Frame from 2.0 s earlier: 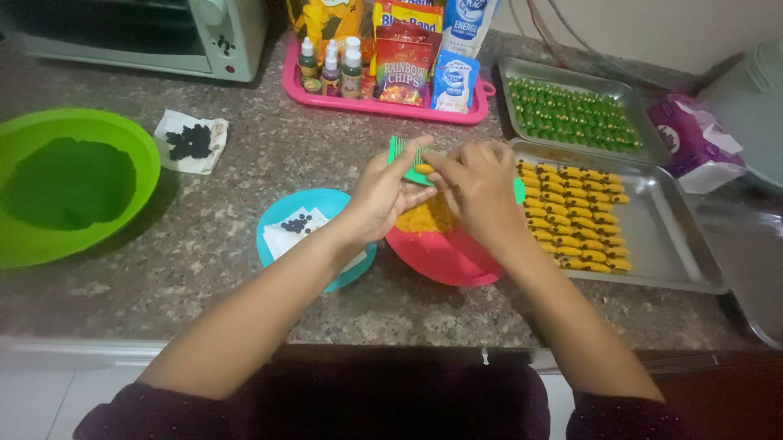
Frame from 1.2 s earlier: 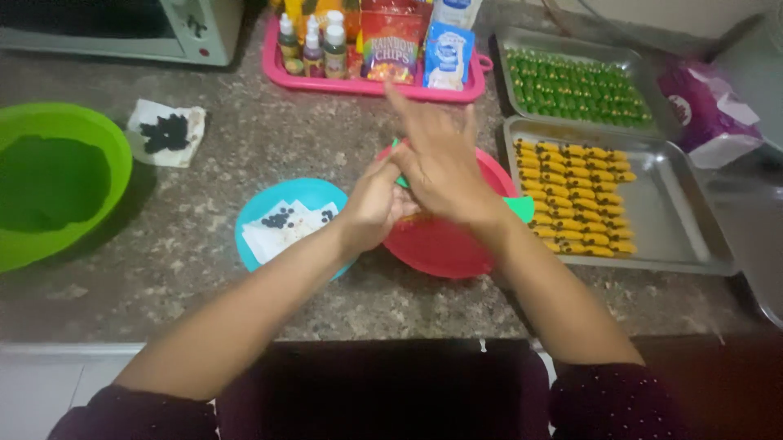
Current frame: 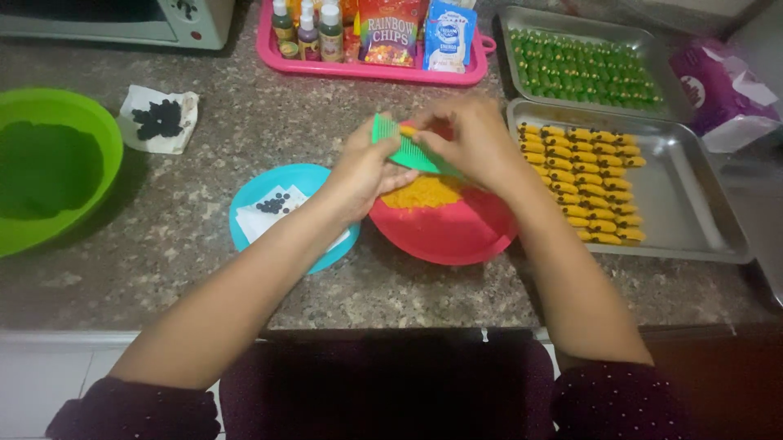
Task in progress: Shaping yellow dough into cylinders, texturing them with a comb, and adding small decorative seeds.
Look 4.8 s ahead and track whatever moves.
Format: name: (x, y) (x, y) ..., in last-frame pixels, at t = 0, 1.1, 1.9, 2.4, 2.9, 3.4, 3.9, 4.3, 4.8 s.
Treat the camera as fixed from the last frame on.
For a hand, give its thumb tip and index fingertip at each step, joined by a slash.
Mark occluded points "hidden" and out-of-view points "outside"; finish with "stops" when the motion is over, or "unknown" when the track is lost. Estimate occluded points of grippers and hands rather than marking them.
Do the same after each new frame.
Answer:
green plastic comb: (426, 156) (418, 174) stops
yellow dough cylinder: (410, 131) (343, 122) (306, 96) (344, 132) (352, 143) (346, 135) (312, 109) (314, 115) (323, 115)
left hand: (398, 137)/(390, 118) (344, 79)/(374, 70) (312, 47)/(356, 25) (364, 90)/(405, 68) (372, 90)/(410, 73) (363, 88)/(406, 77) (324, 63)/(355, 38) (325, 66)/(365, 35) (329, 66)/(364, 37)
right hand: (410, 141)/(420, 135) (378, 152)/(379, 108) (321, 210)/(334, 212) (364, 125)/(366, 118) (363, 130)/(365, 126) (356, 135)/(354, 126) (316, 203)/(327, 204) (315, 206)/(308, 203) (352, 139)/(351, 140)

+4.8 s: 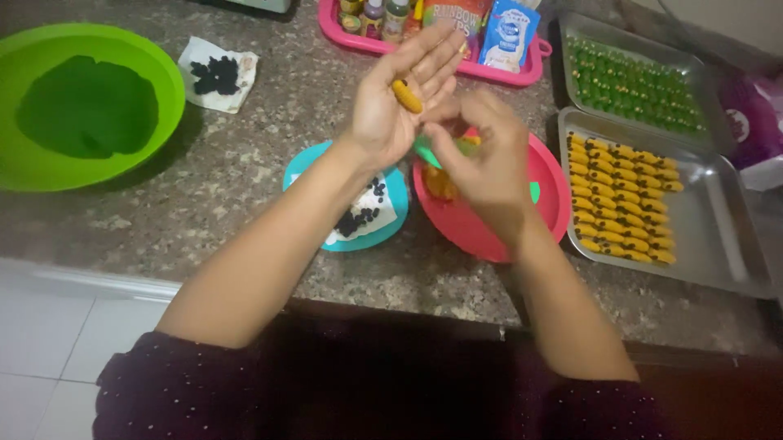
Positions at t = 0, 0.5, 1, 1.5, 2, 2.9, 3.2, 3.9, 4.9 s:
green plastic comb: (471, 169) (471, 169) (471, 169) (471, 169) (471, 169) (471, 169) (471, 169) (491, 160) (500, 156)
yellow dough cylinder: (406, 97) (424, 111) (424, 110) (507, 96) (715, 193) (684, 184) stops
small black seed: (405, 83) (424, 108) (417, 100) hidden hidden hidden hidden hidden hidden
left hand: (412, 48)/(449, 24) (437, 82)/(470, 47) (396, 48)/(459, 23) (381, 52)/(453, 33) (434, 57)/(485, 41) (404, 42)/(462, 34) (403, 41)/(461, 32) (409, 43)/(463, 37) (411, 47)/(463, 41)
right hand: (431, 124)/(429, 125) (427, 119)/(433, 119) (418, 132)/(432, 103) (484, 107)/(499, 99) (700, 195)/(708, 206) (699, 199)/(695, 187) (522, 171)/(531, 165) (518, 188)/(518, 163) (432, 172)/(441, 170)

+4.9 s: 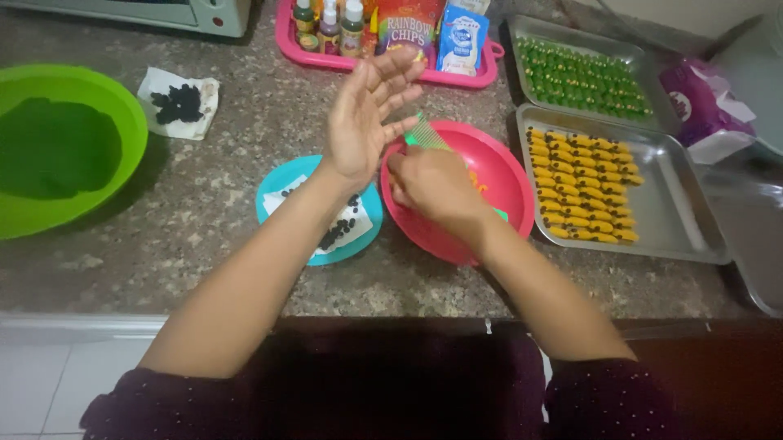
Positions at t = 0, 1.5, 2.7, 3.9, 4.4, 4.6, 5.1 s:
yellow dough cylinder: hidden (388, 142) (400, 159) (394, 161) hidden hidden hidden
left hand: (361, 65)/(411, 54) (381, 88)/(417, 80) (373, 98)/(430, 107) (363, 96)/(428, 95) (331, 243)/(329, 144) (386, 123)/(433, 93) (379, 117)/(439, 106)
right hand: (400, 179)/(408, 176) (418, 164)/(423, 119) (404, 148)/(401, 144) (409, 153)/(406, 144) (408, 151)/(389, 55) (387, 131)/(375, 39) (395, 206)/(345, 102)

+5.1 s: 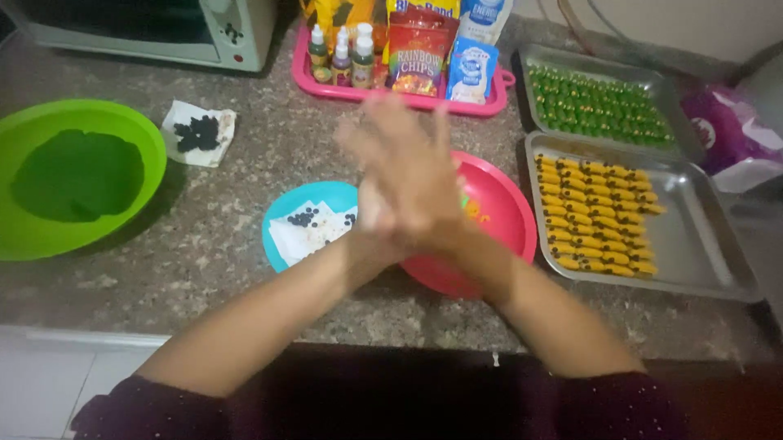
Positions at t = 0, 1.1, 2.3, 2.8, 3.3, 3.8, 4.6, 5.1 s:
yellow dough cylinder: hidden (413, 197) (401, 192) (403, 161) (426, 173) (431, 178) hidden hidden
left hand: (377, 143)/(438, 132) (362, 140)/(436, 135) (346, 127)/(423, 127) (369, 116)/(423, 104) (418, 132)/(451, 145) (424, 138)/(460, 142) (435, 173)/(474, 172) (436, 166)/(480, 166)
right hand: (382, 233)/(339, 131) (413, 147)/(403, 62) (426, 116)/(415, 77) (392, 174)/(398, 152) (416, 198)/(414, 155) (424, 200)/(424, 157) (431, 188)/(445, 89) (411, 206)/(434, 101)

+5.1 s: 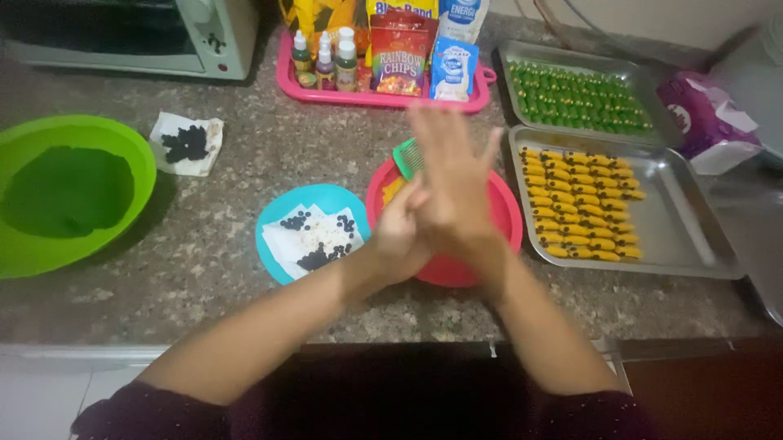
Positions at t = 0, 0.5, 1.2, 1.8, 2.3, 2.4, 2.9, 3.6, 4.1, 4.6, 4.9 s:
green plastic comb: (416, 165) (427, 182) (438, 199) (445, 203) (415, 180) (414, 180) (442, 182) (441, 173) (445, 178) (416, 156) (426, 160)
yellow dough cylinder: hidden (392, 170) (430, 161) (435, 172) (410, 170) (411, 169) hidden hidden (449, 164) (421, 143) (423, 137)
left hand: (422, 167)/(465, 164) (364, 135)/(409, 128) (418, 158)/(391, 115) (419, 151)/(432, 155) (390, 146)/(424, 145) (401, 148)/(425, 145) (396, 148)/(440, 135) (413, 168)/(437, 170) (428, 174)/(435, 149) (397, 146)/(392, 131) (410, 155)/(409, 139)
right hand: (400, 205)/(416, 104) (402, 176)/(404, 146) (427, 173)/(428, 157) (432, 190)/(431, 163) (413, 178)/(415, 166) (416, 178)/(414, 165) (400, 184)/(398, 115) (424, 152)/(441, 90) (473, 129)/(470, 78) (408, 162)/(424, 140) (427, 138)/(431, 141)

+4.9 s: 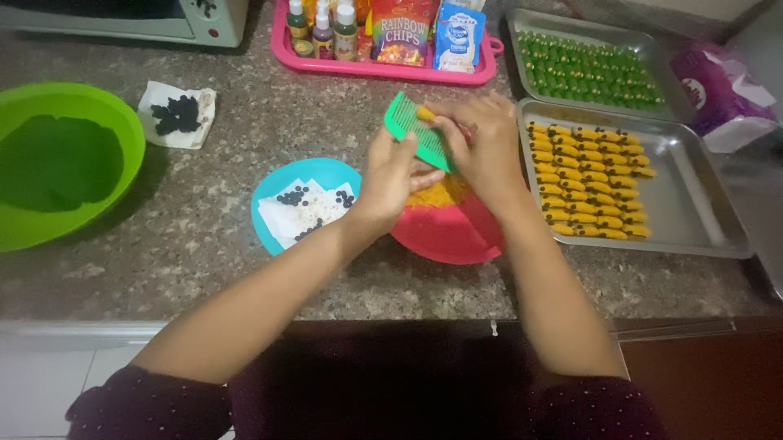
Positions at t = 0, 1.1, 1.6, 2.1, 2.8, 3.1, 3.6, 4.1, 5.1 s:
green plastic comb: (428, 139) (433, 169) stops
yellow dough cylinder: (426, 115) (396, 155) (404, 161) (344, 101) (291, 92) (304, 94) (340, 107) (332, 106) (339, 112)
left hand: (412, 135)/(410, 117) (359, 96)/(422, 110) (374, 94)/(431, 121) (353, 60)/(388, 54) (281, 55)/(311, 39) (299, 55)/(326, 41) (337, 68)/(372, 52) (329, 68)/(361, 47) (331, 74)/(365, 51)
right hand: (429, 116)/(434, 119) (404, 174)/(396, 122) (402, 187)/(400, 137) (441, 127)/(433, 112) (342, 208)/(350, 209) (344, 204)/(351, 204) (347, 215)/(342, 205) (336, 210)/(346, 213) (332, 105)/(324, 104)

